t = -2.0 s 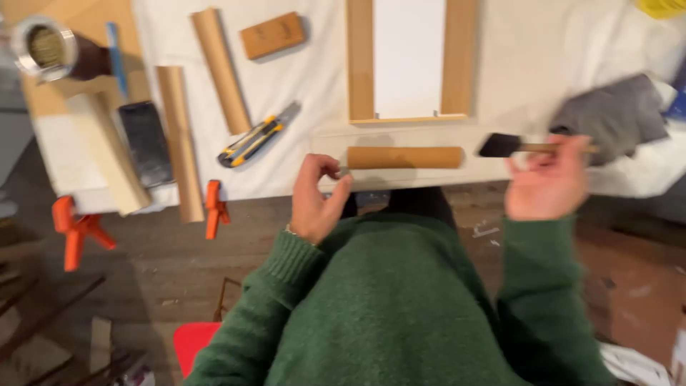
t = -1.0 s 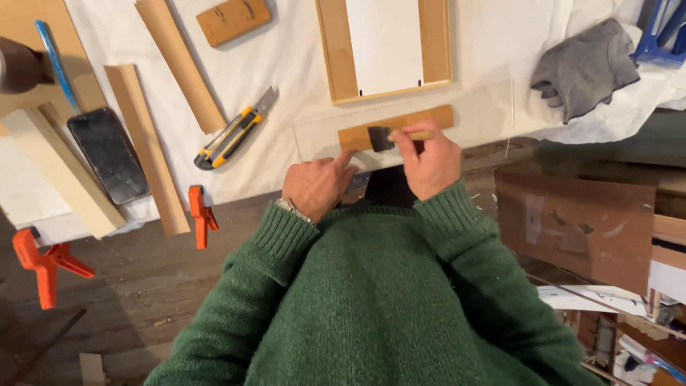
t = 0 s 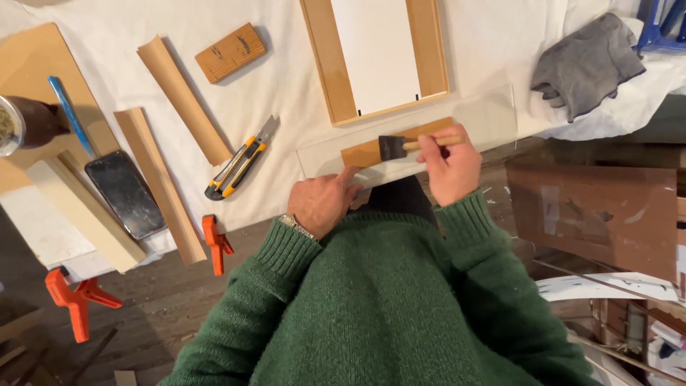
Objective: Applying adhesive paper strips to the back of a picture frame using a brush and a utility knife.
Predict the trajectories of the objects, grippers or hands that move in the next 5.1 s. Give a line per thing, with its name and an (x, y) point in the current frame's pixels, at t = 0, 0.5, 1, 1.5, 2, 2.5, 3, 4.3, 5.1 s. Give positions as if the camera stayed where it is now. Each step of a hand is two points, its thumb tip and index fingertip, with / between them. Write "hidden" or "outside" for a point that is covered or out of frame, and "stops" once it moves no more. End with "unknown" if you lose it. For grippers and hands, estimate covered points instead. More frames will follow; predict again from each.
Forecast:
black foam brush with wooden handle: (409, 145) (439, 159) (375, 181) (342, 204) (369, 192) (327, 211) (403, 173) outside hidden
brown adhesive paper strip: (397, 142) (402, 144) (407, 140) (415, 142) (417, 143) (425, 141) (404, 145) (406, 133) (397, 138)
left hand: (358, 187)/(353, 170) (363, 184)/(353, 174) (348, 181)/(356, 171) (401, 128)/(389, 132) (403, 136)/(398, 131) (404, 137)/(400, 132) (404, 130)/(399, 134) (389, 157)/(373, 155) (340, 183)/(337, 183)
right hand: (435, 135)/(443, 139) (434, 164)/(448, 164) (364, 195)/(373, 195) (338, 217)/(345, 217) (361, 186)/(365, 183) (325, 206)/(327, 191) (417, 171)/(424, 176) (681, 48)/outside (517, 75)/(510, 73)

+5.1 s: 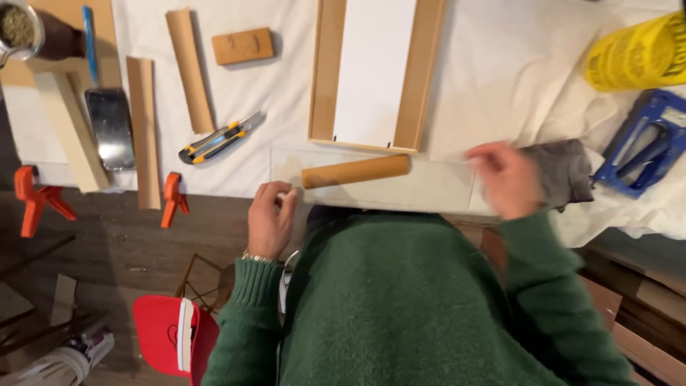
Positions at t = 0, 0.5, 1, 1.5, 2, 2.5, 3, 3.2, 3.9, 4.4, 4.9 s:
brown adhesive paper strip: (356, 172) (357, 172) (364, 164) (364, 136) stops
left hand: (290, 190)/(289, 190) (287, 186)/(299, 176) (303, 161)/(302, 157) (307, 127)/(297, 108) (308, 128)/(297, 114) (305, 129)/(304, 117) (309, 133)/(310, 120) (309, 137)/(310, 120) (309, 139)/(310, 121) (345, 196)/(334, 147) (373, 197)/(362, 147)
right hand: (476, 160)/(472, 156) (422, 175)/(416, 163) (429, 164)/(431, 154) (421, 142)/(428, 131) stops

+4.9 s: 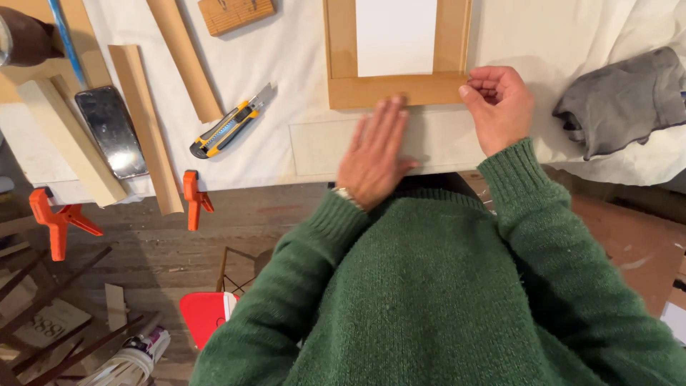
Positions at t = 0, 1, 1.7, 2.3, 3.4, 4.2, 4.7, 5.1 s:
gray cloth rag: (624, 102) (624, 102) (624, 102) (624, 102) (624, 102) (597, 122) outside (483, 178)
left hand: (414, 163)/(395, 107) (441, 191)/(426, 182) (425, 190)/(412, 202) (371, 191)/(353, 208) (300, 79)/(294, 100) (406, 89)/(403, 89) (648, 157)/outside (405, 171)/(412, 164)
right hand: (464, 89)/(474, 76) (470, 72)/(505, 35) (455, 84)/(488, 25) (449, 103)/(460, 29) (587, 88)/(595, 119) (637, 104)/(652, 92) outside (486, 150)/(484, 138)

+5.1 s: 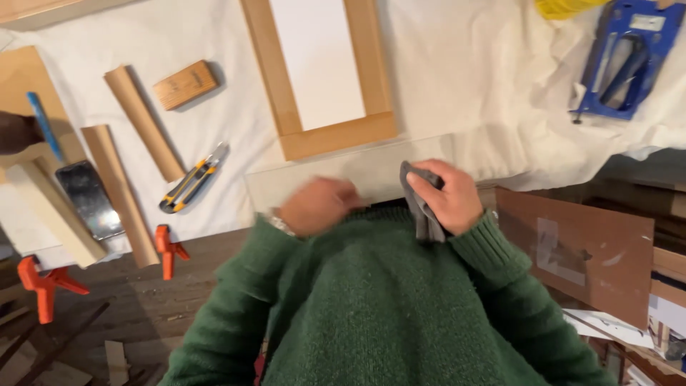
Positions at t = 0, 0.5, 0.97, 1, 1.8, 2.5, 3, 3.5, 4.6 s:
wooden picture frame with white backing: (317, 54) (316, 68) (316, 71) (316, 71) (319, 71) (320, 65) (321, 71) (332, 79) (330, 86)
gray cloth rag: (422, 202) (372, 171) (357, 166) (341, 171) (342, 170) (371, 150) (322, 161) (284, 180) (354, 156)
left hand: (348, 204)/(355, 197) (268, 111)/(268, 128) (264, 108)/(267, 126) (264, 108)/(268, 125) (266, 105)/(265, 125) stops
right hand: (412, 179)/(412, 168) (361, 146)/(368, 141) (337, 145)/(342, 140) (328, 148)/(332, 143) (333, 146)/(337, 139) (361, 130)/(370, 122) (322, 138)/(327, 126) (282, 154)/(295, 147) (355, 128)/(361, 118)

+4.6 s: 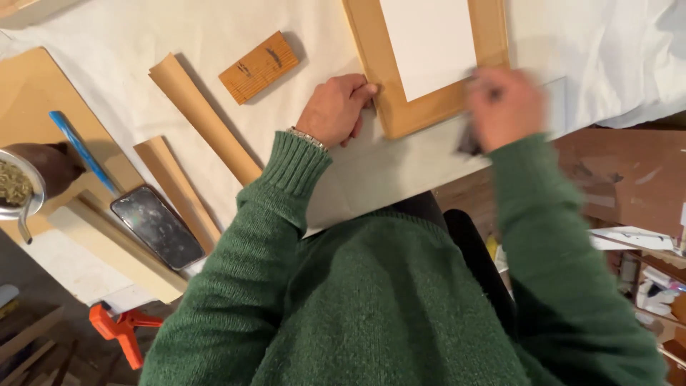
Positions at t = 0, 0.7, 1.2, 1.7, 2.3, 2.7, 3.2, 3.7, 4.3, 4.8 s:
brown adhesive paper strip: (443, 105) (443, 105) (443, 105) (443, 105) (443, 105) (443, 105) (472, 107) (423, 103) outside outside
wooden picture frame with white backing: (429, 41) (419, 27) (409, 36) (412, 30) outside outside (418, 6) (483, 10) (467, 36) (422, 60)
gray cloth rag: (473, 120) (489, 102) (489, 122) (440, 135) (537, 80) (667, 21) stops
left hand: (375, 81)/(367, 106) (375, 78)/(371, 102) (372, 79)/(370, 103) (377, 81)/(370, 106) (365, 89)/(367, 111) (331, 38)/(313, 12) (345, 48)/(328, 18) outside (648, 103)/(581, 50) (525, 157)/(542, 97)
right hand: (476, 87)/(478, 74) (511, 63)/(517, 56) (514, 91)/(520, 76) (456, 126)/(449, 110) (556, 69)/(569, 39) outside outside (576, 72)/(545, 79) (442, 137)/(402, 122) (383, 137)/(359, 128)

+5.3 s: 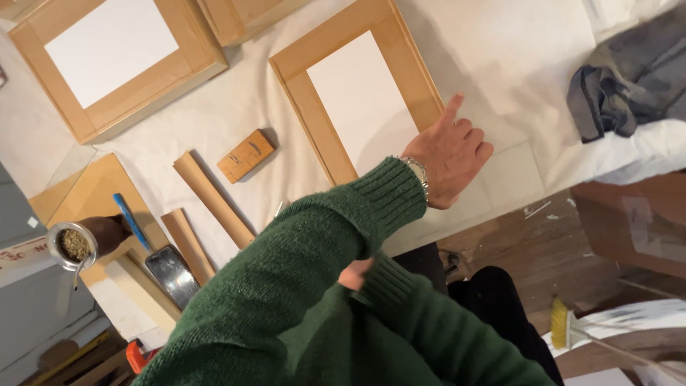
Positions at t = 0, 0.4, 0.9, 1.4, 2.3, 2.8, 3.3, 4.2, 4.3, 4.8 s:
brown adhesive paper strip: (332, 35) (317, 33) (317, 33) (317, 33) hidden hidden hidden hidden hidden hidden
brown adhesive paper strip: (214, 200) (214, 200) (214, 200) (214, 200) (184, 224) (257, 243) (401, 229) (412, 242) stops
left hand: (452, 176)/(465, 151) (441, 178)/(458, 160) (302, 173)/(272, 153) (309, 167)/(279, 149) (273, 347)/(271, 351) (269, 318)/(269, 318) (334, 271)/(331, 260) (334, 271)/(323, 264) (336, 273)/(326, 266) (281, 262)/(263, 242)
right hand: (343, 247)/(328, 241) (442, 249)/(440, 252) (398, 51)/(388, 4) (320, 114)/(305, 74) (209, 241)/(208, 242) (293, 218)/(291, 203) (464, 206)/(457, 204) outside outside outside

